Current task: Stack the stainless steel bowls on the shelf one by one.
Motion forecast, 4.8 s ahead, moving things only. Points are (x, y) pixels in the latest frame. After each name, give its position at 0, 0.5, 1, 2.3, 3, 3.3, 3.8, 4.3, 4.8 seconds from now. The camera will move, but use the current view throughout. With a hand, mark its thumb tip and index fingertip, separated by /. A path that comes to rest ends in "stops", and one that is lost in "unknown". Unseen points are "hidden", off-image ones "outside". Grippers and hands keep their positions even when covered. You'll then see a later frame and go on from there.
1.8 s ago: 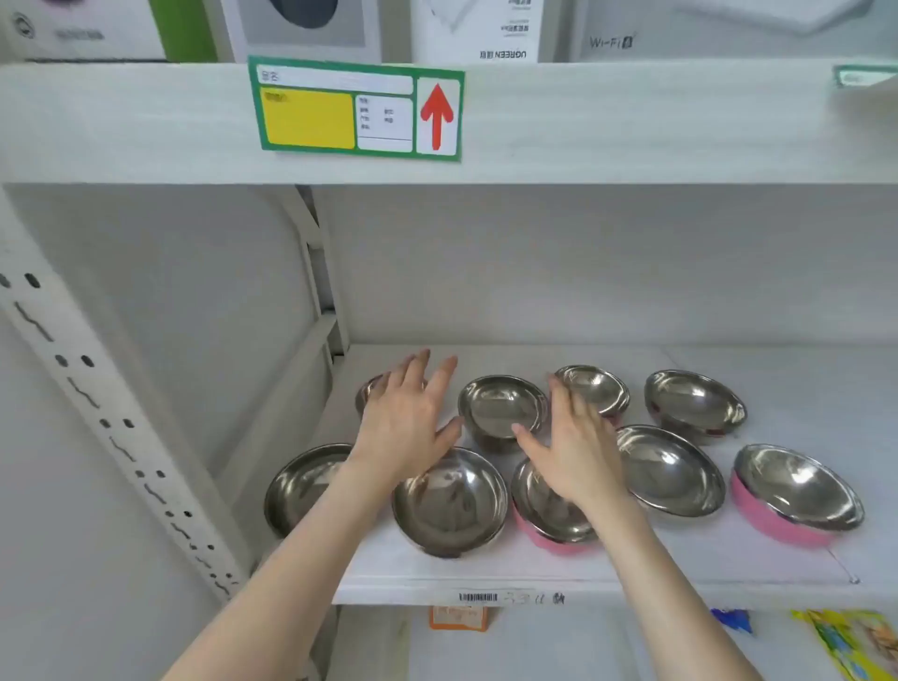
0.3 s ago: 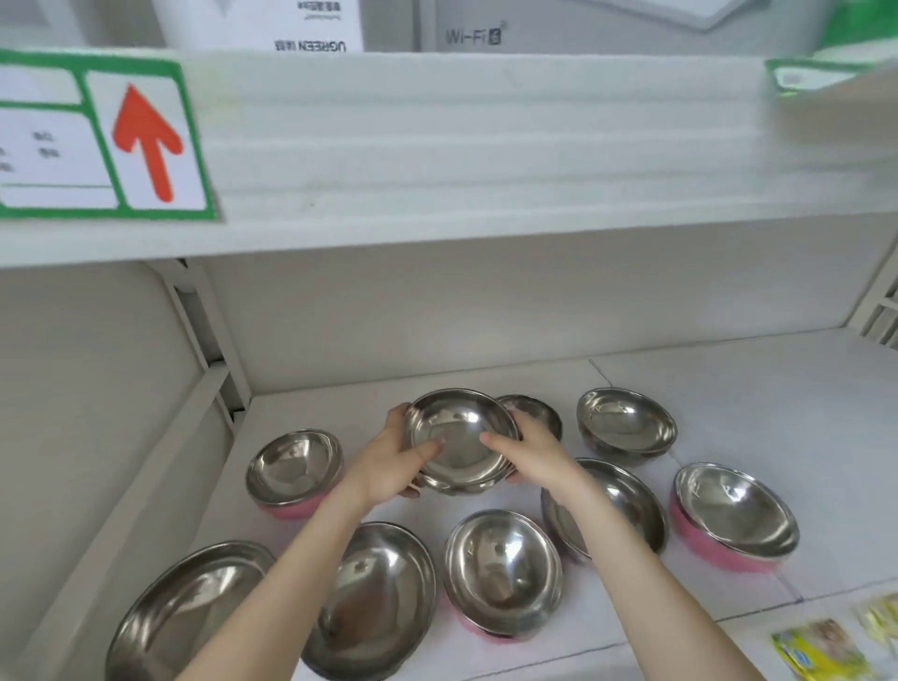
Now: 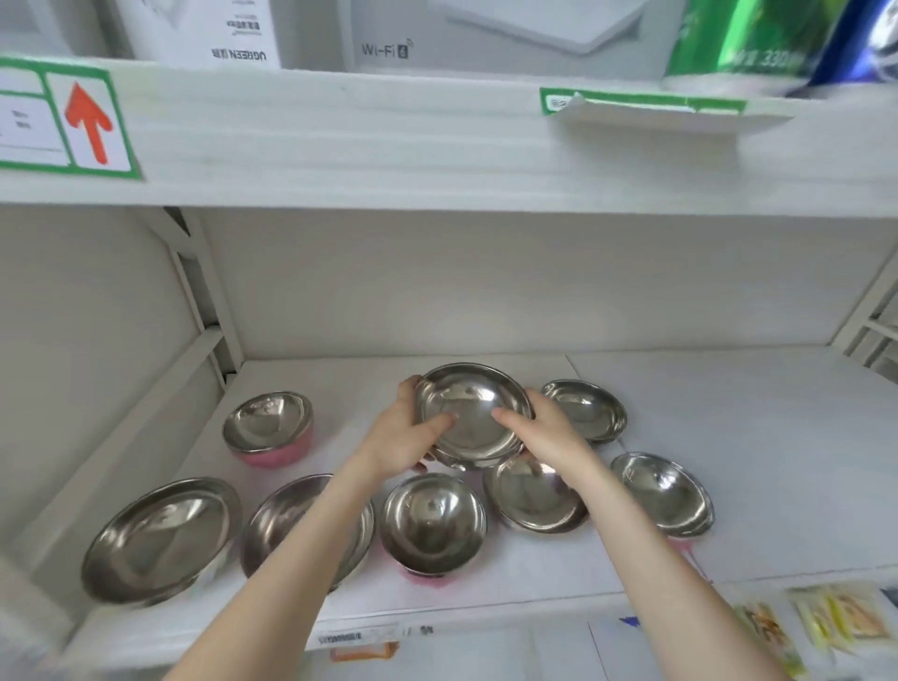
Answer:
stainless steel bowl: (473, 414) (551, 450) (539, 475) (545, 480) stops
stainless steel bowl: (161, 541) (161, 541) (161, 541) (161, 541) (161, 541) (172, 539) (174, 532) (176, 506) (318, 499)
left hand: (451, 415)/(426, 377) (540, 451)/(501, 417) (529, 467)/(480, 446) (328, 616)/(310, 531) (136, 557)/(104, 495) (154, 538)/(98, 517) (161, 542)/(115, 506) (160, 511)/(119, 467) (296, 499)/(250, 447)
right hand: (494, 405)/(500, 402) (574, 438)/(576, 432) (568, 465)/(599, 472) (437, 576)/(473, 481) (204, 520)/(245, 453) (202, 504)/(242, 472) (188, 507)/(210, 490) (206, 478)/(218, 450) (345, 476)/(353, 443)

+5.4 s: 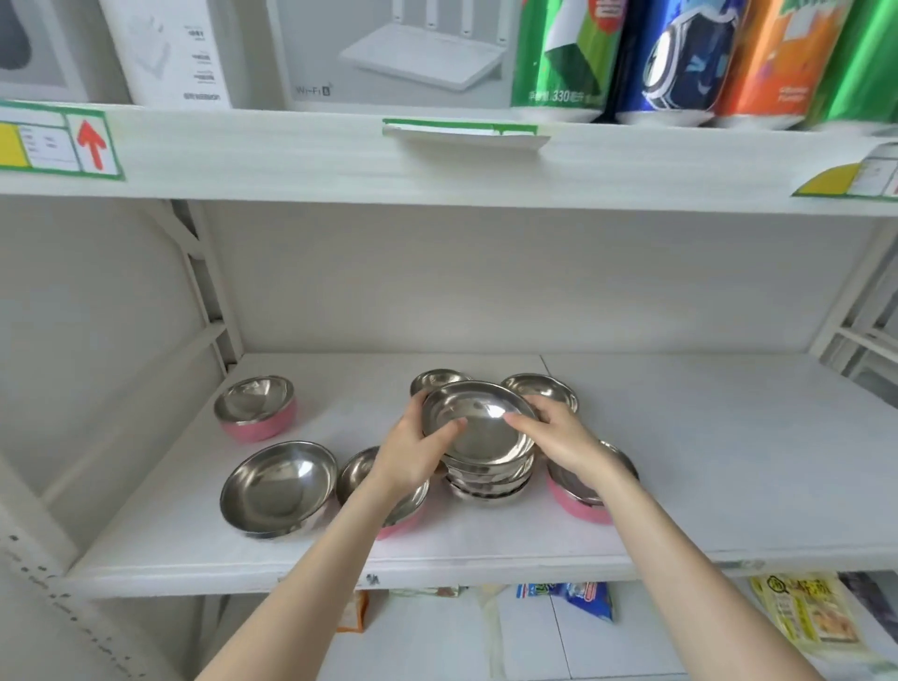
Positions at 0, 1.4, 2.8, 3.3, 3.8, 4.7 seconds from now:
stainless steel bowl: (279, 489) (279, 489) (279, 489) (262, 467) (252, 453) (479, 429)
left hand: (464, 416)/(434, 383) (444, 472)/(420, 428) (230, 495)/(225, 452) (229, 473)/(244, 455) (223, 462)/(226, 440) (460, 445)/(431, 410)
right hand: (503, 413)/(503, 404) (512, 472)/(527, 418) (276, 525)/(327, 494) (278, 486)/(296, 478) (273, 465)/(290, 449) (508, 432)/(514, 425)

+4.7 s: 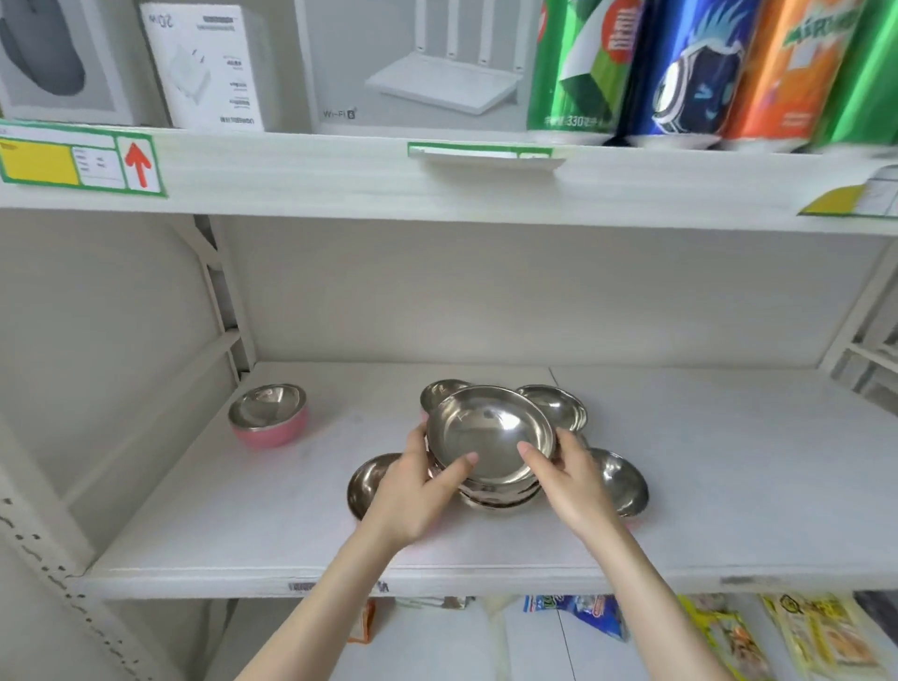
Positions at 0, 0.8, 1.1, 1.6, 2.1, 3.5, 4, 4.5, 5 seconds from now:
stainless steel bowl: (557, 409) (557, 409) (557, 409) (557, 409) (557, 409) (549, 416) (568, 368) (527, 381) (505, 425)
left hand: (471, 454)/(442, 420) (495, 439)/(456, 420) (495, 449)/(457, 437) (535, 501)/(497, 442) (603, 452)/(575, 396) (547, 404)/(521, 395) (563, 349)/(542, 350) (511, 359)/(495, 354) (488, 404)/(466, 389)
right hand: (518, 442)/(524, 436) (520, 434)/(529, 442) (522, 439)/(539, 447) (570, 488)/(588, 431) (646, 445)/(666, 393) (566, 410)/(566, 404) (591, 360)/(587, 356) (557, 364)/(551, 365) (533, 407)/(528, 411)

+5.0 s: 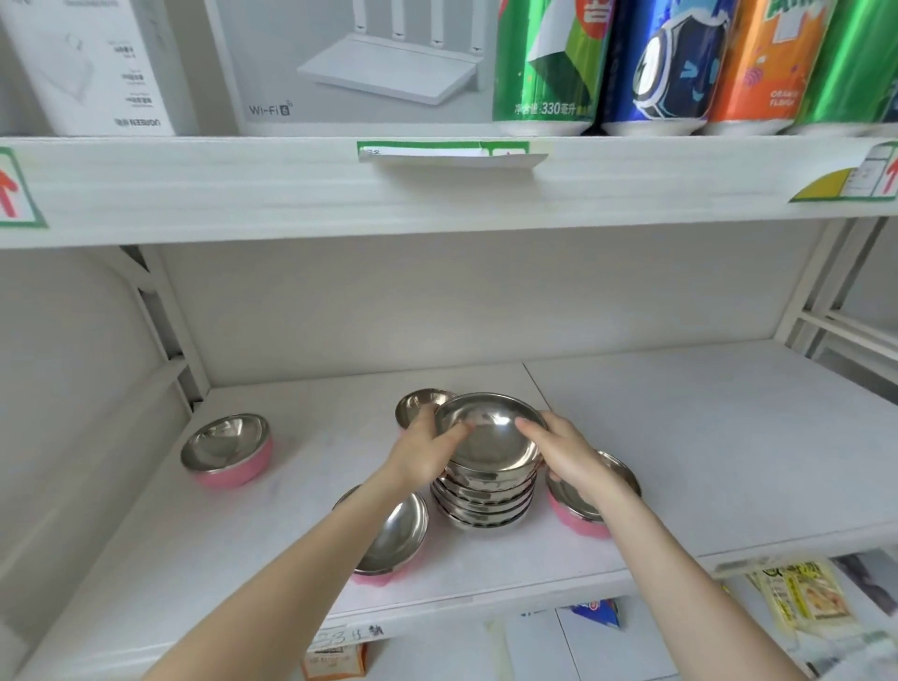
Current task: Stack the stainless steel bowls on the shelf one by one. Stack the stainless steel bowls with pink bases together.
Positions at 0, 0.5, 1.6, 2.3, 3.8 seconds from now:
steel bowl with pink base: (227, 449) (227, 449) (227, 449) (227, 449) (271, 483)
left hand: (471, 418)/(444, 402) (466, 424)/(437, 404) (173, 534)/(158, 462) (213, 437)/(193, 405) (234, 493)/(235, 456)
right hand: (518, 415)/(513, 420) (520, 428)/(523, 430) (263, 517)/(302, 450) (247, 429)/(284, 396) (304, 469)/(304, 450)

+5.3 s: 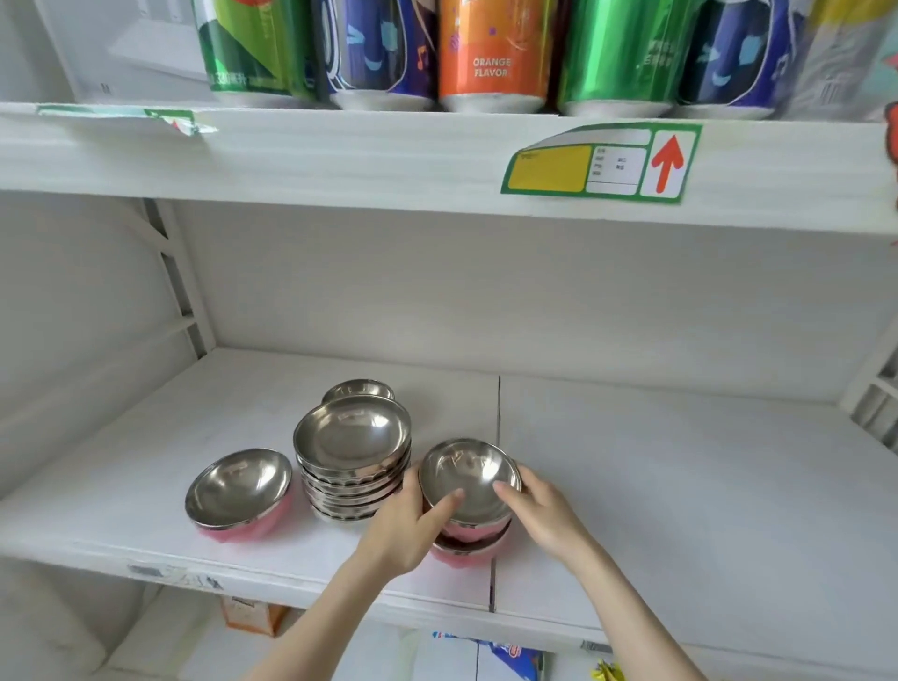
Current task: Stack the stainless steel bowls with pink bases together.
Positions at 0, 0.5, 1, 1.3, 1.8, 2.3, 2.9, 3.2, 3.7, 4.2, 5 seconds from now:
steel bowl with pink base: (469, 487) (465, 498) (467, 505) stops
steel bowl with pink base: (358, 392) (358, 392) (358, 392) (358, 392) (358, 392) (358, 392) (357, 407) (360, 408) (355, 372) (340, 337) (429, 422)
left hand: (463, 488)/(434, 461) (453, 503)/(421, 487) (407, 560)/(385, 488) (278, 632)/(266, 528) (159, 520)/(157, 438) (272, 377)/(270, 328) (339, 397)/(337, 379) (344, 401)/(346, 395) (342, 364)/(342, 360) (322, 325)/(325, 323) (407, 406)/(396, 406)
right hand: (494, 484)/(488, 466) (487, 494)/(487, 473) (468, 543)/(505, 474) (355, 614)/(412, 512) (214, 508)/(279, 417) (331, 368)/(366, 320) (378, 399)/(400, 383) (376, 411)/(389, 410) (369, 363)/(375, 364) (356, 320)/(363, 326) (450, 400)/(450, 403)

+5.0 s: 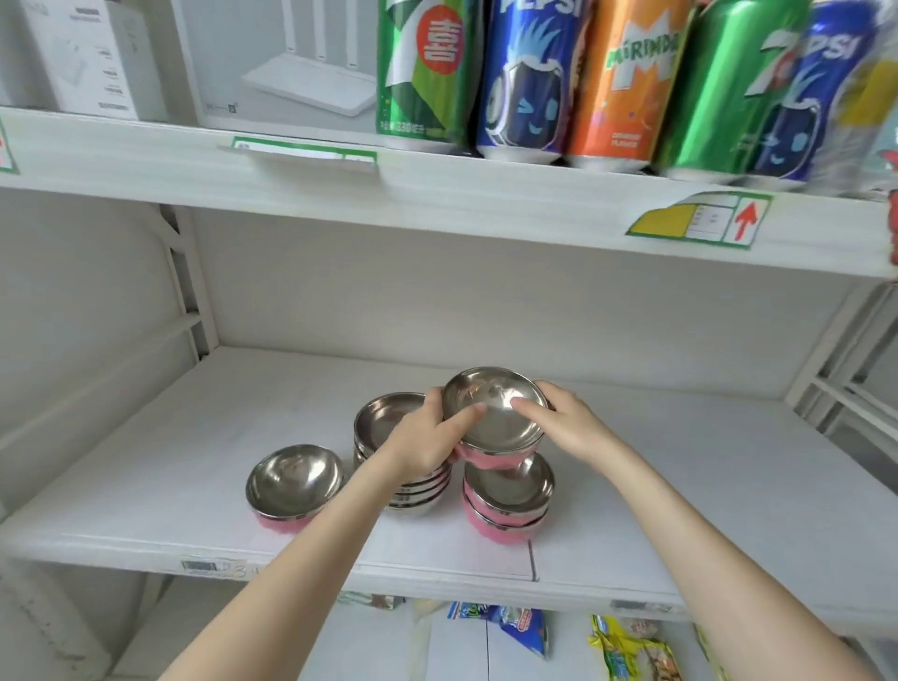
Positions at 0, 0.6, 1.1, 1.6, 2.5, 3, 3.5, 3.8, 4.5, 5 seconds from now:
steel bowl with pink base: (494, 416) (515, 464) stops
steel bowl with pink base: (295, 487) (295, 487) (295, 487) (295, 487) (295, 487) (295, 487) (302, 485) (292, 481) (298, 493) (406, 518)
left hand: (482, 402)/(457, 403) (513, 453)/(474, 452) (509, 463)/(471, 463) (483, 542)/(454, 479) (196, 658)/(192, 569) (233, 486)/(234, 449) (272, 471)/(292, 450) (262, 465)/(280, 447) (265, 482)/(272, 454) (379, 509)/(378, 475)
right hand: (512, 396)/(508, 399) (531, 445)/(526, 450) (528, 454)/(524, 446) (548, 518)/(570, 467) (282, 646)/(349, 558) (290, 516)/(340, 487) (304, 486)/(322, 458) (298, 481)/(318, 455) (311, 490)/(336, 454) (424, 516)/(444, 469)

